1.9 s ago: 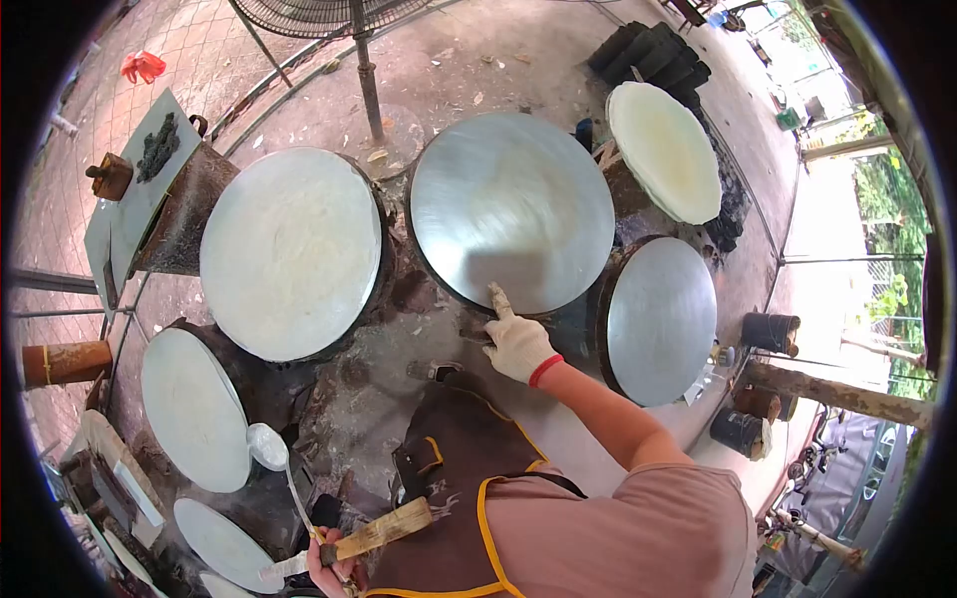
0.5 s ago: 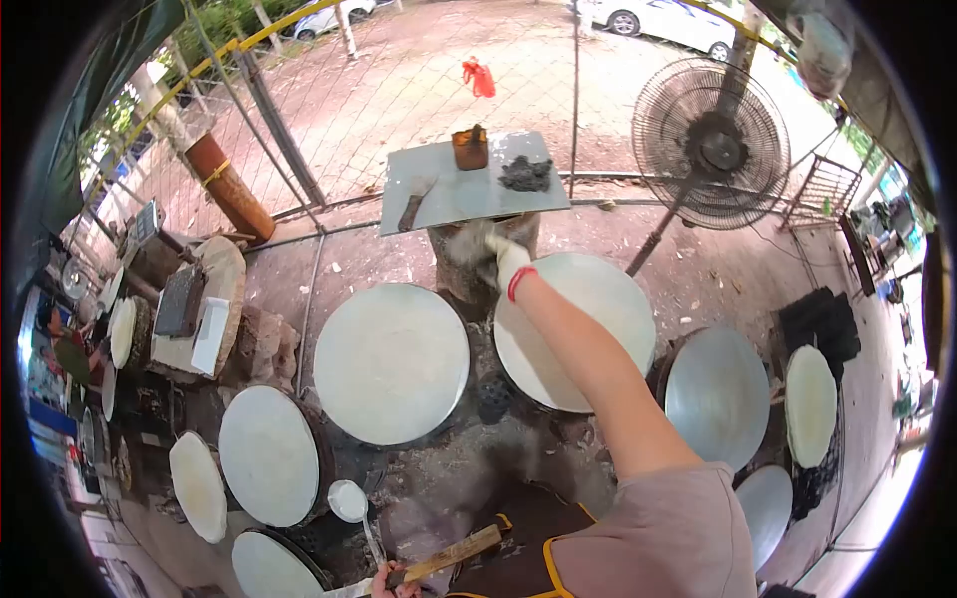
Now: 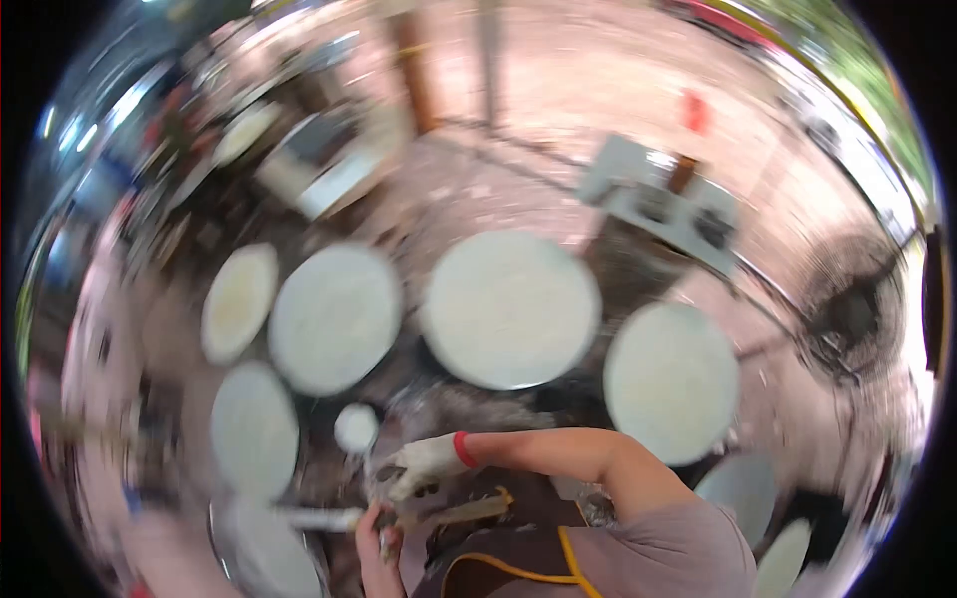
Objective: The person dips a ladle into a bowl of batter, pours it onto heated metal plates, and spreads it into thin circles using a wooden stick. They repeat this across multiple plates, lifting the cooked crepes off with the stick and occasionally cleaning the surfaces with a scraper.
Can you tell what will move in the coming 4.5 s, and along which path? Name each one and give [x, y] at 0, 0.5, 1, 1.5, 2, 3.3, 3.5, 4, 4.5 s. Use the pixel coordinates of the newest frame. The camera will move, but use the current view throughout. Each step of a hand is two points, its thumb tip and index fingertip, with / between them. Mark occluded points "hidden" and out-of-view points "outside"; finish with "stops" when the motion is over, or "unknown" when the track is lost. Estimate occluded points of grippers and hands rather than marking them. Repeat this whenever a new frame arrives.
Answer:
metal ladle: [368, 471] [279, 580] outside [260, 577] [230, 571] [266, 590] outside outside outside
wooden spreading stick: [392, 517] [274, 551] [302, 571] [267, 555] [248, 570] [320, 590] outside outside outside
left hand: [373, 505]/[380, 504] outside outside [281, 594]/[281, 594] [249, 589]/[250, 590] outside outside outside outside
right hand: [399, 499]/[384, 481] [299, 560]/[298, 549] [304, 566]/[310, 559] [268, 557]/[273, 552] [247, 570]/[254, 572] outside outside outside outside

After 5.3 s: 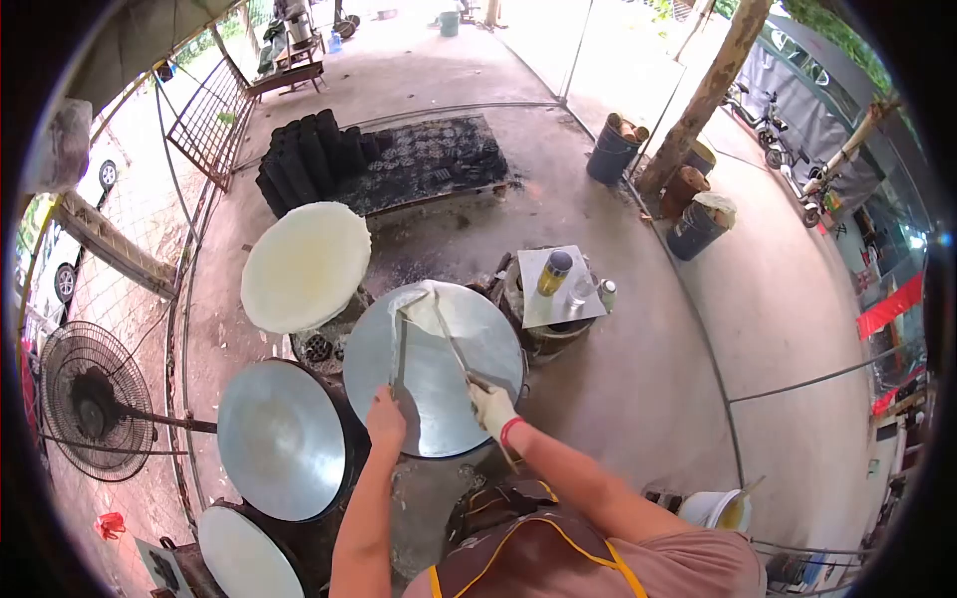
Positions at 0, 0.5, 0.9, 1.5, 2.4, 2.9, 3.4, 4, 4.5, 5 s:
metal ladle: [399, 351] [361, 373] [360, 402] [339, 441] [368, 473] [448, 481] [460, 484] [376, 550] outside outside
wooden spreading stick: [462, 363] [475, 356] [474, 367] [459, 359] [429, 373] [457, 388] [484, 358] [457, 488] [470, 484] [493, 462]
left hand: [395, 405]/[385, 392] [345, 434]/[341, 404] [342, 466]/[336, 435] [368, 493]/[361, 485] [423, 500]/[416, 499] [501, 527]/[482, 524] [505, 527]/[485, 524] [448, 590]/[435, 581] outside outside
right hand: [480, 391]/[479, 385] [476, 380]/[476, 368] [472, 378]/[469, 373] [480, 369]/[477, 365] [457, 370]/[464, 377] [482, 374]/[480, 379] [497, 354]/[491, 358] [462, 493]/[458, 496] [468, 496]/[467, 489] [499, 481]/[497, 475]

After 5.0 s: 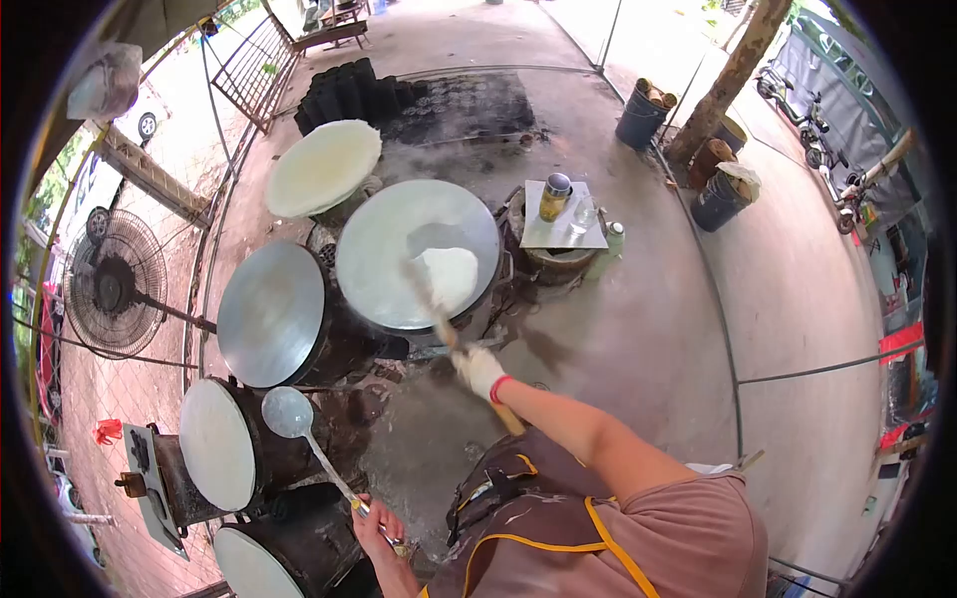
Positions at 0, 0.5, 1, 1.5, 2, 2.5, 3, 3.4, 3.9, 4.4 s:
metal ladle: [325, 463] [436, 383] [444, 366] [424, 371] [449, 355] [449, 363] [421, 311] [406, 292] [384, 366] [214, 281]
wooden spreading stick: [455, 341] [514, 292] [515, 256] [506, 269] [504, 248] [464, 250] [503, 286] [516, 275] [498, 264] [331, 274]
left hand: [371, 506]/[364, 497] [473, 435]/[475, 421] [476, 416]/[478, 404] [451, 418]/[451, 409] [470, 404]/[468, 394] [470, 398]/[475, 391] [457, 340]/[452, 342] [431, 352]/[436, 346] [396, 399]/[404, 394] [231, 326]/[230, 324]
right hand: [456, 360]/[458, 358] [530, 302]/[530, 305] [531, 269]/[530, 263] [504, 278]/[501, 274] [503, 258]/[501, 253] [482, 258]/[477, 258] [517, 306]/[510, 305] [513, 276]/[504, 275] [512, 285]/[508, 277] [333, 296]/[340, 283]

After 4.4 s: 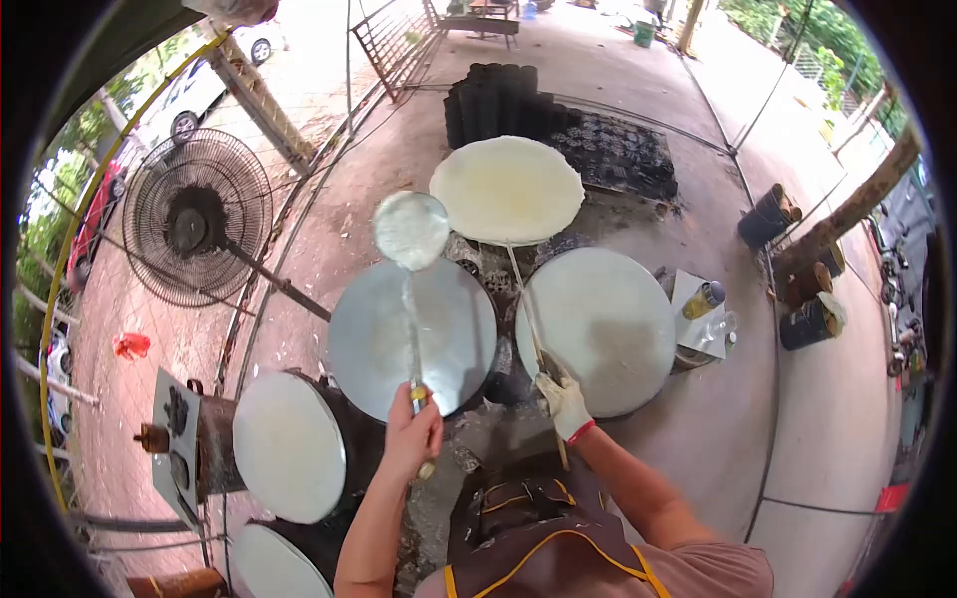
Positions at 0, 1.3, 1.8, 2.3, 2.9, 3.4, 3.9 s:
metal ladle: [413, 329] [367, 314] [335, 332] [327, 364] [293, 385] [290, 436] [305, 490]
wooden spreading stick: [538, 347] [439, 345] [450, 340] [403, 342] [429, 320] [399, 354] [444, 362]
left hand: [436, 402]/[431, 396] [352, 365]/[347, 344] [311, 387]/[312, 358] [303, 426]/[306, 400] [321, 431]/[320, 423] [333, 472]/[327, 464] [348, 514]/[342, 507]
right hand: [540, 376]/[542, 358] [439, 360]/[444, 352] [435, 349]/[440, 341] [408, 359]/[411, 354] [430, 324]/[430, 321] [426, 351]/[430, 357] [470, 347]/[474, 354]

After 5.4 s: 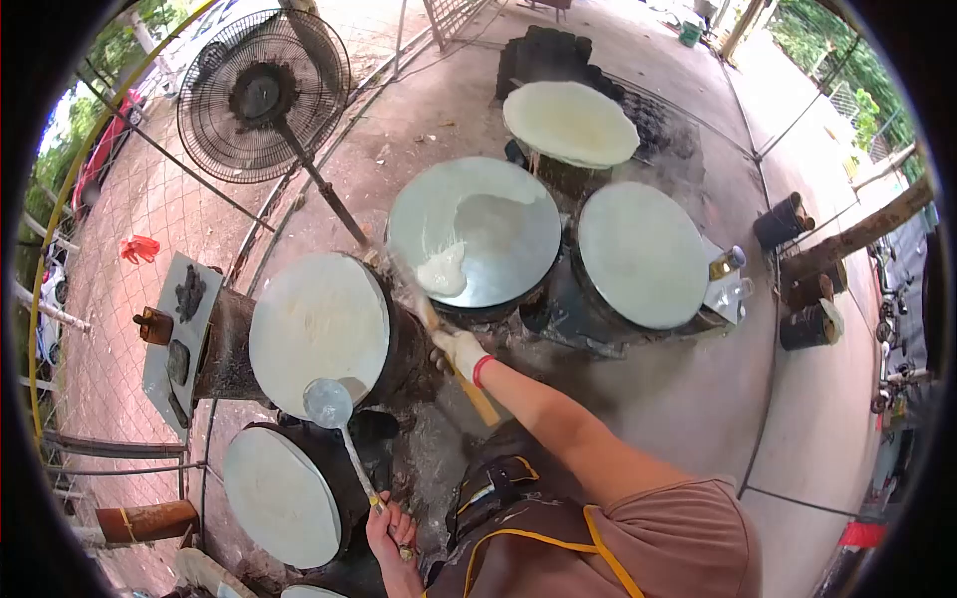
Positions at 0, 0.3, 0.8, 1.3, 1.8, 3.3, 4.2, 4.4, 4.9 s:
metal ladle: [354, 456] [342, 476] [365, 464] [462, 410] [510, 375] [458, 355] [508, 355] [497, 335] [489, 273]
wooden spreading stick: [446, 347] [433, 352] [505, 340] [551, 304] [575, 277] [539, 262] [529, 243] [527, 225] [528, 292]
left hand: [380, 509]/[384, 495] [366, 525]/[370, 511] [392, 521]/[396, 504] [488, 470]/[494, 452] [544, 430]/[539, 412] [481, 412]/[476, 398] [528, 398]/[529, 391] [517, 369]/[519, 377] [517, 295]/[518, 305]
right hand: [435, 337]/[431, 339] [429, 359]/[434, 359] [502, 346]/[503, 348] [560, 315]/[557, 314] [584, 287]/[583, 293] [538, 276]/[532, 273] [546, 248]/[539, 247] [539, 241]/[537, 239] [543, 306]/[535, 304]

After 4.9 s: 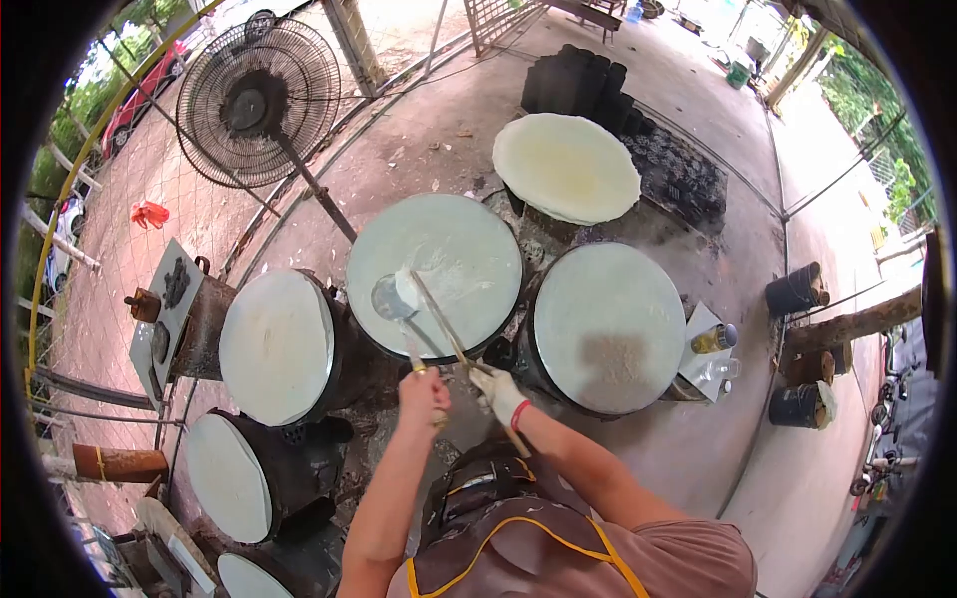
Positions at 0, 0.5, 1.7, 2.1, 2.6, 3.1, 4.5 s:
metal ladle: [410, 341] [368, 410] [212, 575] [192, 545] [220, 595] [198, 540] [264, 436]
wooden spreading stick: [462, 356] [483, 343] [191, 415] [224, 426] [195, 439] [254, 348] [471, 73]
thin round crepe: [227, 477] [227, 477] [193, 492] [215, 482] [189, 486] [226, 381] [418, 88]
thin round crepe: [275, 347] [275, 347] [275, 347] [275, 347] [275, 347] [275, 347] [439, 93]
left hand: [433, 368]/[433, 378] [379, 441]/[387, 441] [226, 586]/[225, 580] [208, 563]/[207, 555] outside/[233, 596] [213, 557]/[214, 555] [279, 456]/[280, 461]
right hand: [473, 374]/[469, 368] [484, 350]/[480, 344] [198, 436]/[204, 435] [225, 440]/[239, 437] [186, 445]/[191, 446] [242, 357]/[250, 352] [472, 81]/[480, 69]

